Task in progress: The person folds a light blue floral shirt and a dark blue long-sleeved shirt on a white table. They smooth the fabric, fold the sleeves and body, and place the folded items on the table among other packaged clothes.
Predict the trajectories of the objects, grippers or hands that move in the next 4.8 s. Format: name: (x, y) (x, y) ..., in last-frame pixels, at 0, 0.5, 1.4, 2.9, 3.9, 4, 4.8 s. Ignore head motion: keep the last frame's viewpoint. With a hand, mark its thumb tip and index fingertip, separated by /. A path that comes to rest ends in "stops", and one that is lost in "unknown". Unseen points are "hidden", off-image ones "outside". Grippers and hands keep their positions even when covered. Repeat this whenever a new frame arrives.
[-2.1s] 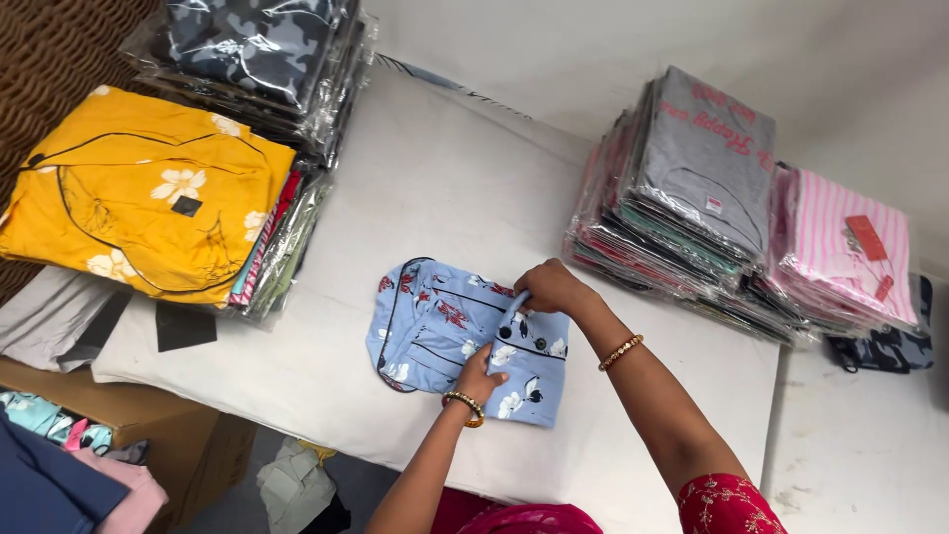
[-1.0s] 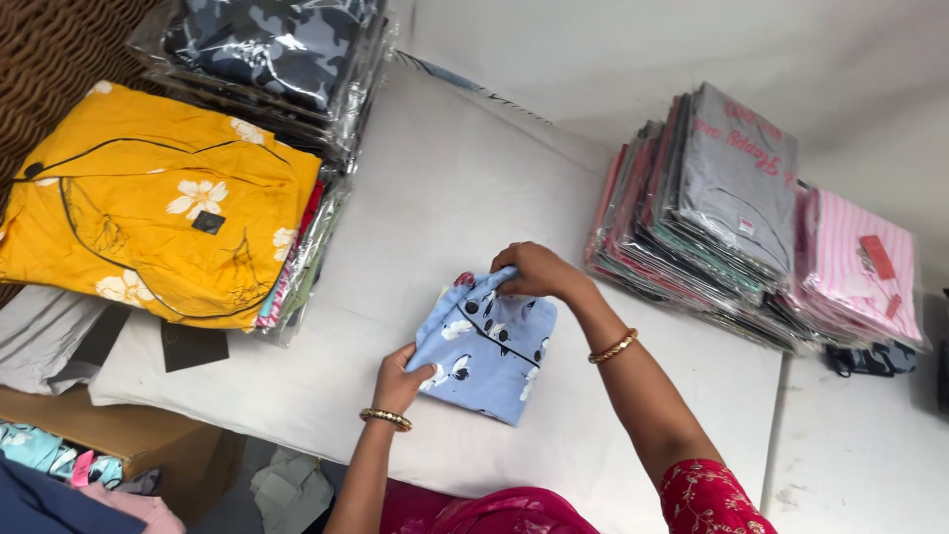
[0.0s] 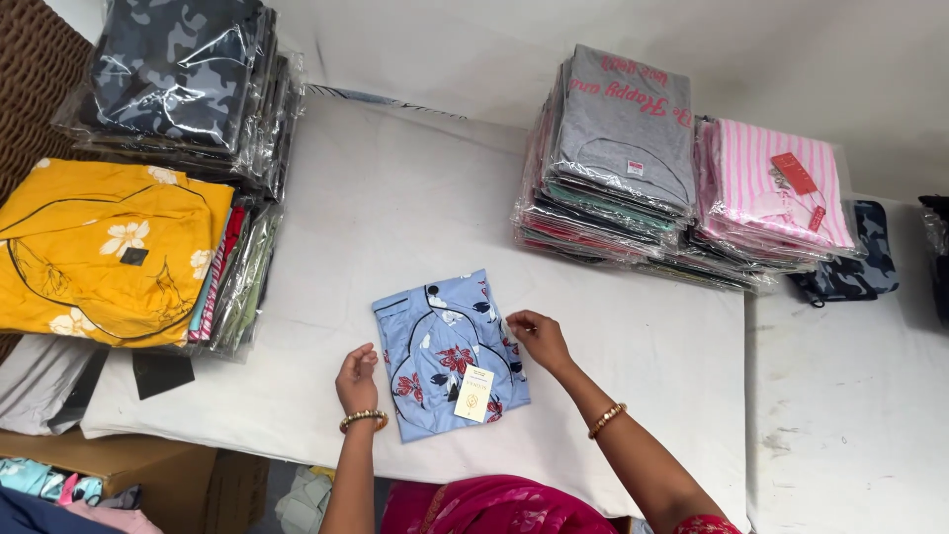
left hand: (369, 360)/(374, 347) (401, 312)/(405, 322) (390, 330)/(393, 333) (424, 349)/(419, 324) (427, 329)/(414, 296) (398, 323)/(390, 304) (509, 407)/(506, 372)
right hand: (516, 330)/(510, 321) (488, 283)/(497, 296) (500, 308)/(496, 313) (474, 343)/(474, 318) (479, 308)/(475, 286) (516, 299)/(512, 283) (515, 352)/(520, 340)

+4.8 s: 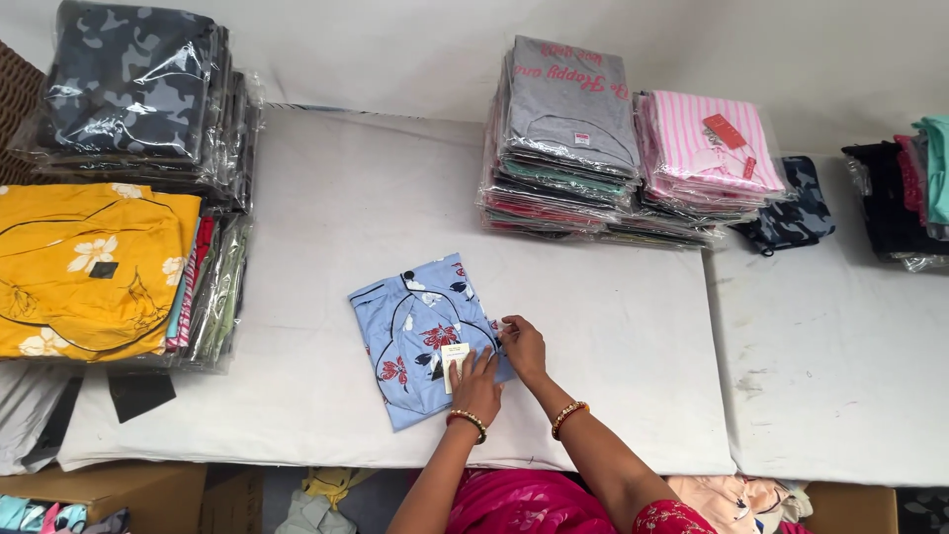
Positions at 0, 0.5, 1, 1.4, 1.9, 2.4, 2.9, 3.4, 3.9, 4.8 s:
light blue floral shirt: (427, 338) (433, 340) (434, 335) (435, 337) (435, 333) (420, 151) (436, 185) (446, 172) stops
bundle of folded shirts with yellow floral top: (86, 271) (86, 271) (86, 271) (86, 271) (86, 271) (86, 271) (86, 271) (86, 271) (122, 276) (133, 276)
left hand: (501, 387)/(494, 355) (501, 374)/(484, 341) (441, 381)/(434, 366) (415, 386)/(379, 386) (395, 369)/(400, 370) (371, 149)/(371, 137) (401, 218)/(384, 194) (300, 313)/(295, 306) (165, 348)/(175, 348) (174, 338)/(181, 341)
right hand: (500, 333)/(503, 322) (495, 331)/(496, 331) (501, 328)/(510, 322) (483, 350)/(492, 339) (478, 343)/(474, 328) (459, 169)/(460, 154) (472, 220)/(470, 199) (399, 256)/(395, 238) (205, 211)/(214, 182) (206, 218)/(221, 207)

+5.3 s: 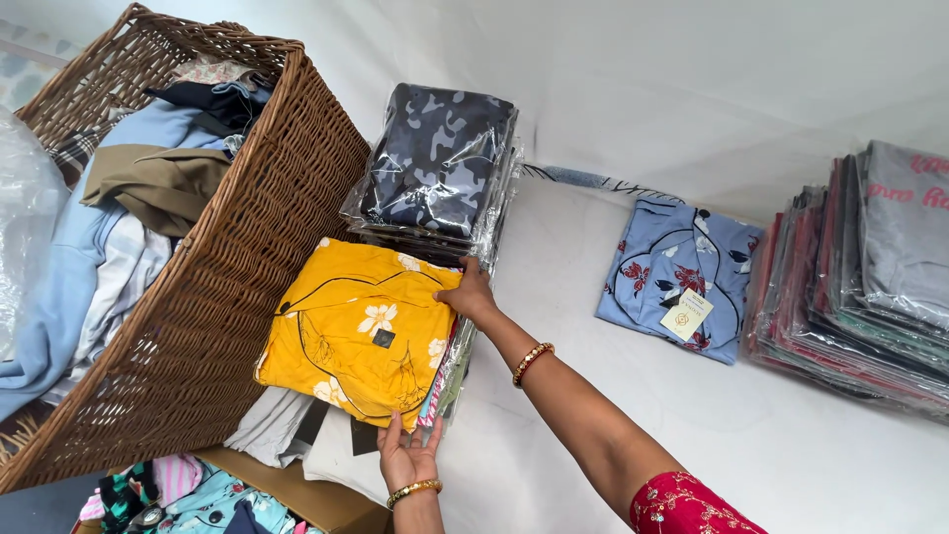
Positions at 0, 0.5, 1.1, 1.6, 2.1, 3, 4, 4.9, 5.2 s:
left hand: (395, 414)/(391, 411) (383, 418)/(396, 411) (371, 426)/(397, 403) (365, 404)/(354, 401) (369, 418)/(369, 414) (351, 401)/(362, 387) (370, 406)/(355, 393) (371, 391)/(367, 383) (370, 395)/(368, 385)
right hand: (435, 296)/(459, 261) (426, 295)/(464, 253) (424, 298)/(455, 248) (433, 313)/(448, 284) (433, 310)/(450, 284) (452, 313)/(465, 295) (449, 323)/(461, 303) (406, 288)/(423, 257) (402, 298)/(415, 260)

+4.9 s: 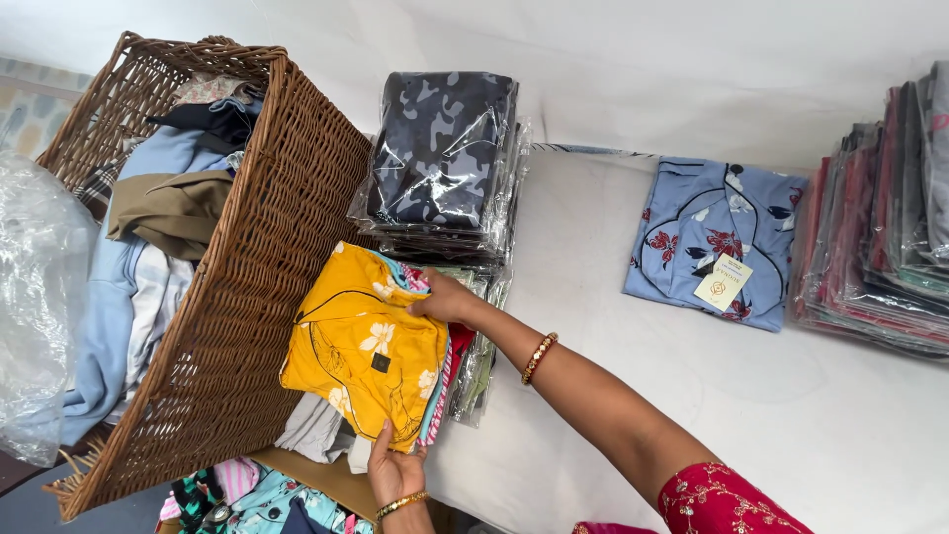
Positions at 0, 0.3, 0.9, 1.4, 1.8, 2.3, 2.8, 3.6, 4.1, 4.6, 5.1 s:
bundle of folded shirts with yellow floral top: (368, 347) (366, 351) (357, 352) (383, 371) (491, 362) (726, 231) (722, 236) (709, 266) (701, 256) (704, 237) (704, 237)
left hand: (386, 422)/(383, 410) (386, 425)/(385, 412) (384, 437)/(426, 375) (341, 442)/(357, 417) unknown
right hand: (409, 310)/(425, 271) (406, 322)/(416, 277) (422, 331)/(422, 289) (441, 327)/(441, 324) (553, 390)/(541, 343) (757, 287)/(793, 253) (740, 294)/(748, 252) (731, 320)/(766, 296) (731, 346)/(763, 318) (728, 355)/(763, 336) (709, 364)/(745, 333)

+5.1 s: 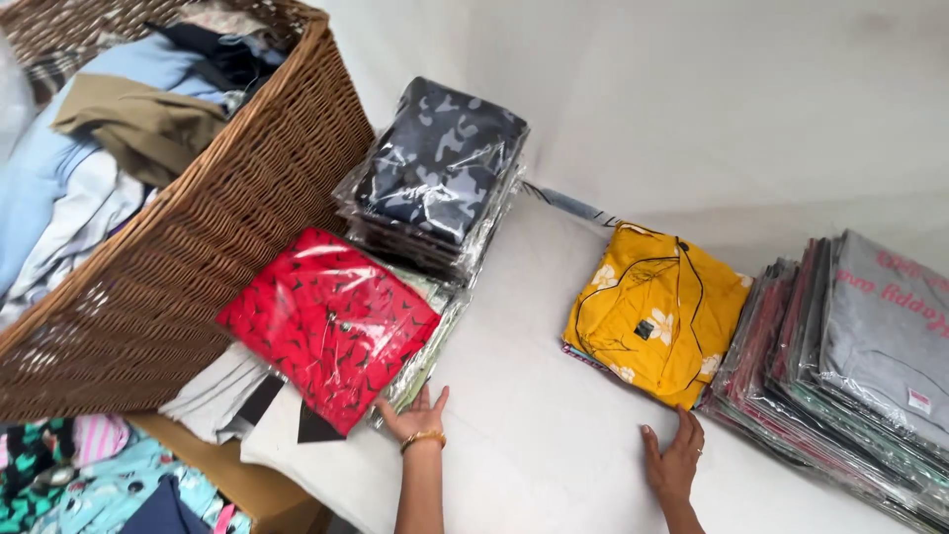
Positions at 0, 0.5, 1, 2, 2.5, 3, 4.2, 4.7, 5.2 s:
bundle of folded shirts with yellow floral top: (657, 314) (657, 314) (657, 314) (657, 314) (657, 314) (657, 314) (646, 304) (643, 303) (654, 295)
left hand: (375, 405)/(406, 390) (313, 366)/(267, 374) (324, 387)/(280, 410) (495, 528)/(471, 485) outside (497, 470)/(500, 459) (646, 234)/(635, 234) (635, 238)/(625, 228) (725, 314)/(739, 284)
right hand: (645, 425)/(682, 406) (639, 434)/(680, 409) (635, 454)/(677, 427) outside outside (661, 478)/(657, 462) (666, 365)/(680, 371) (669, 366)/(680, 372) (647, 401)/(671, 394)

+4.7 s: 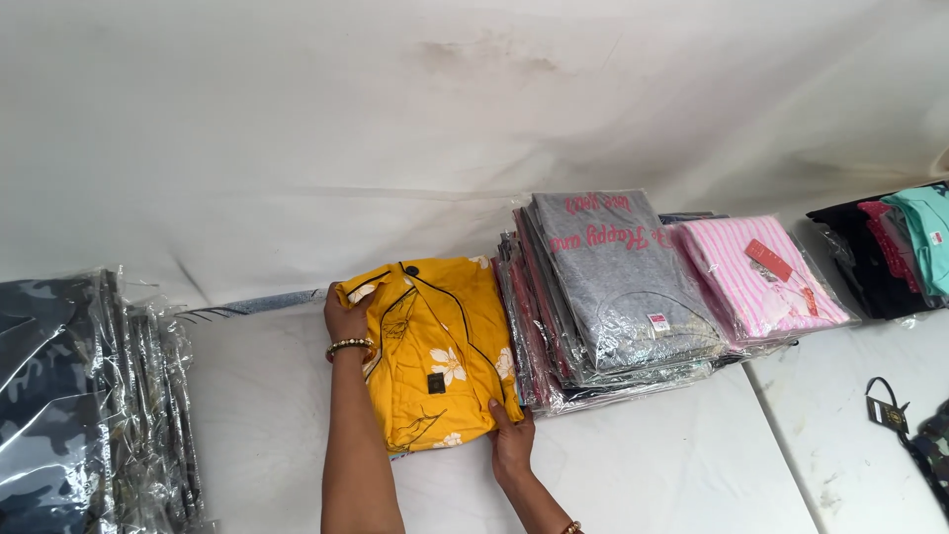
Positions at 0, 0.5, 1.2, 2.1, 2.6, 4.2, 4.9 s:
dark blue long-sleeved shirt: outside outside outside outside outside hidden (525, 472)
left hand: (375, 290)/(356, 286) (503, 322)/(494, 281) (452, 443)/(430, 397) outside unknown
right hand: (493, 402)/(505, 389) (499, 454)/(513, 426) (492, 448)/(501, 420) outside outside outside outside

